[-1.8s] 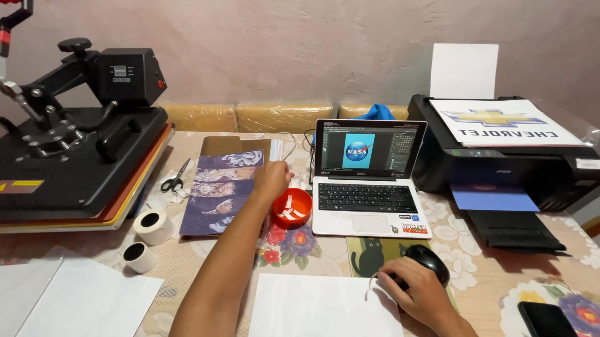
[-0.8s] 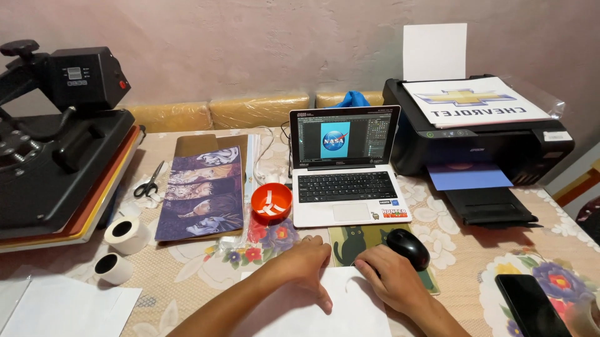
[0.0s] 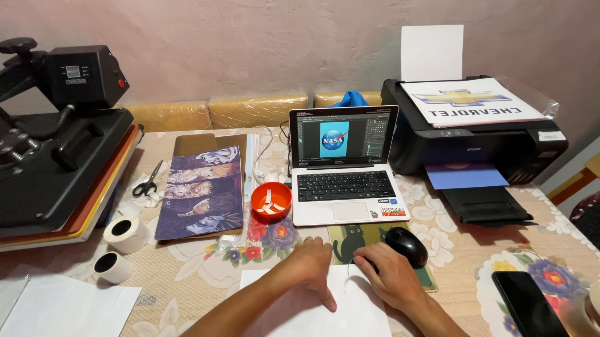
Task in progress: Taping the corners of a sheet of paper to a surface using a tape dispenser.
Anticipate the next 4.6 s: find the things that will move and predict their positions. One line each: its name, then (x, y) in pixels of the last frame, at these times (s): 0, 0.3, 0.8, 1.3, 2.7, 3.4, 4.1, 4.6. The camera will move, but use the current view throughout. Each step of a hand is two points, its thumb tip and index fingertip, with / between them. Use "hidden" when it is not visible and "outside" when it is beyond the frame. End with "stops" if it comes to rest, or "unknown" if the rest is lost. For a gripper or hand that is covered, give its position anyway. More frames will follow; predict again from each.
white paper sheet: (315, 309) (315, 309) (313, 304) (311, 310) (309, 320) stops
left hand: (334, 311)/(326, 257) (337, 310)/(325, 258) (339, 293)/(328, 266) (344, 289)/(328, 275) (341, 288)/(334, 281) (342, 292)/(323, 285) stops
right hand: (357, 259)/(357, 257) (356, 259)/(355, 250) (357, 256)/(355, 248) (359, 250)/(354, 233) (363, 283)/(341, 257) (358, 271)/(354, 265) (362, 252)/(355, 241) (355, 264)/(348, 250)

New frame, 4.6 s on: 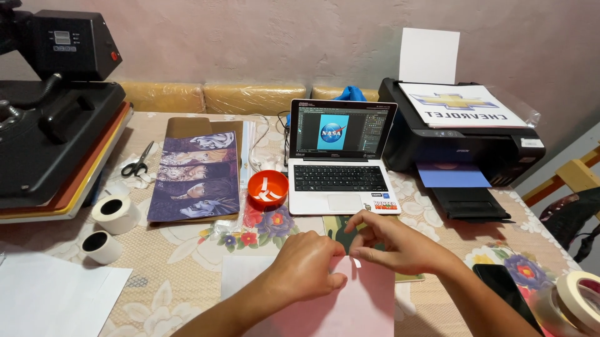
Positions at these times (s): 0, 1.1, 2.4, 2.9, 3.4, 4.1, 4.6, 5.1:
white paper sheet: (308, 303) (312, 303) (319, 282) (322, 294) (311, 290) (311, 287) (309, 286) (306, 291)
left hand: (341, 277)/(324, 271) (346, 280)/(331, 271) (282, 247)/(294, 223) (280, 258)/(276, 250) (277, 261)/(270, 253) (274, 263)/(267, 254) (275, 263)/(268, 247) (266, 265)/(255, 238)
right hand: (354, 251)/(348, 238) (353, 269)/(348, 249) (376, 249)/(366, 233) (368, 252)/(360, 236) (344, 252)/(343, 239) (323, 239)/(322, 235) (325, 235)/(322, 231) (278, 191)/(276, 189)

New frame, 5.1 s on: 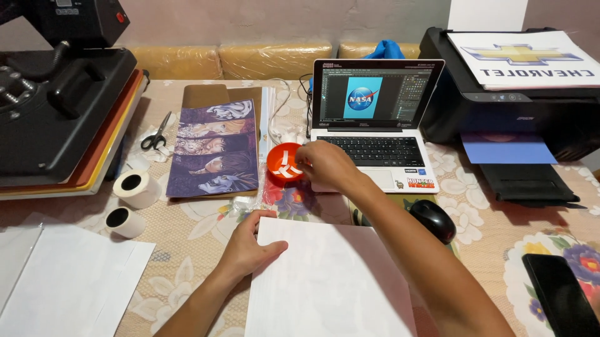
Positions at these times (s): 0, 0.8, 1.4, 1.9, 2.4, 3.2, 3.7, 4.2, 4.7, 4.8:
small white tape strip: hidden (282, 163) (314, 189) (330, 203) (326, 202) (326, 204) stops
left hand: (288, 248)/(276, 218) (281, 245)/(271, 225) (277, 240)/(264, 219) (330, 214)/(326, 203) (328, 210)/(330, 201) (324, 209)/(329, 201) (322, 209)/(328, 204) (321, 210)/(327, 204) (322, 208)/(325, 208) (323, 210)/(324, 210)
right hand: (300, 168)/(299, 166) (286, 166)/(284, 159) (317, 187)/(317, 177) (334, 204)/(337, 194) (331, 207)/(333, 199) (332, 208)/(334, 203) (331, 210)/(334, 204) (329, 211)/(332, 207) stops

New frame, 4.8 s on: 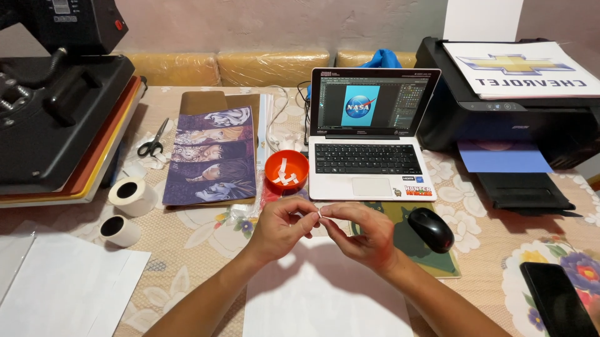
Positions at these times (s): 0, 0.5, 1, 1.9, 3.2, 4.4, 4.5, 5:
small white tape strip: (320, 213) (333, 202) (336, 232) (331, 240) (321, 227) (320, 226) (325, 224) (372, 206)
left hand: (318, 216)/(320, 215) (319, 219)/(317, 216) (274, 145)/(275, 147) (315, 261)/(305, 236) (316, 253)/(313, 242) stops
right hand: (321, 219)/(327, 213) (347, 196)/(351, 184) (345, 227)/(343, 227) (338, 234)/(340, 229) (329, 226)/(325, 229) (320, 223)/(320, 228) (325, 217)/(324, 222) (381, 202)/(374, 201)

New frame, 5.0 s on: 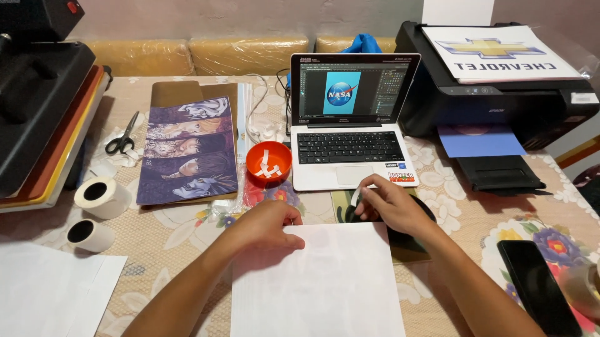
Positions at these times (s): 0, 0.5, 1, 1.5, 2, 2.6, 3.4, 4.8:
small white tape strip: (355, 197) (309, 223) (306, 222) (307, 222) hidden hidden hidden hidden
left hand: (300, 245)/(297, 235) (301, 246)/(298, 234) (301, 247)/(299, 234) (301, 246)/(298, 235) (301, 246)/(295, 235) (300, 244)/(296, 233) (300, 246)/(298, 233) (256, 237)/(257, 226)
right hand: (365, 192)/(357, 192) (314, 210)/(309, 214) (311, 217)/(307, 222) (314, 236)/(307, 225) (312, 235)/(307, 220) (315, 228)/(297, 216) (307, 223)/(294, 211) (308, 233)/(302, 217)

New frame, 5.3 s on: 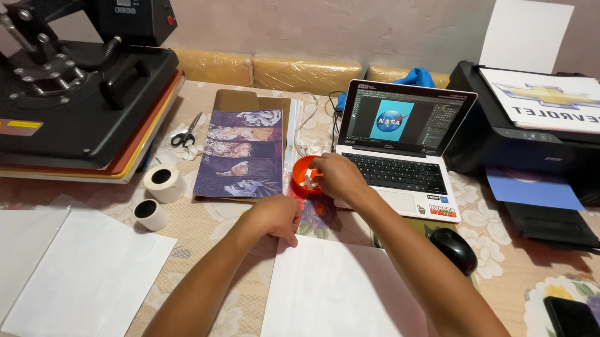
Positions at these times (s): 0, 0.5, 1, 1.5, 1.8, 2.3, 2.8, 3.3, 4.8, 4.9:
small white tape strip: (308, 176) (322, 183) (341, 193) (352, 198) (351, 202) (349, 204) (350, 205) (355, 206) (341, 227) (342, 234)
left hand: (297, 246)/(292, 233) (305, 206)/(300, 205) (335, 196)/(338, 193) (345, 206)/(354, 197) (345, 208)/(351, 203) (344, 208)/(347, 208) (347, 205)/(350, 206) (337, 205)/(337, 209) (314, 225)/(313, 222) (312, 257)/(313, 235)
right hand: (318, 180)/(314, 170) (317, 165)/(317, 162) (341, 196)/(341, 190) (358, 202)/(355, 194) (357, 207)/(352, 200) (357, 207)/(350, 203) (359, 208)/(353, 201) (372, 199)/(366, 200) (344, 217)/(343, 224) (343, 222)/(346, 225)

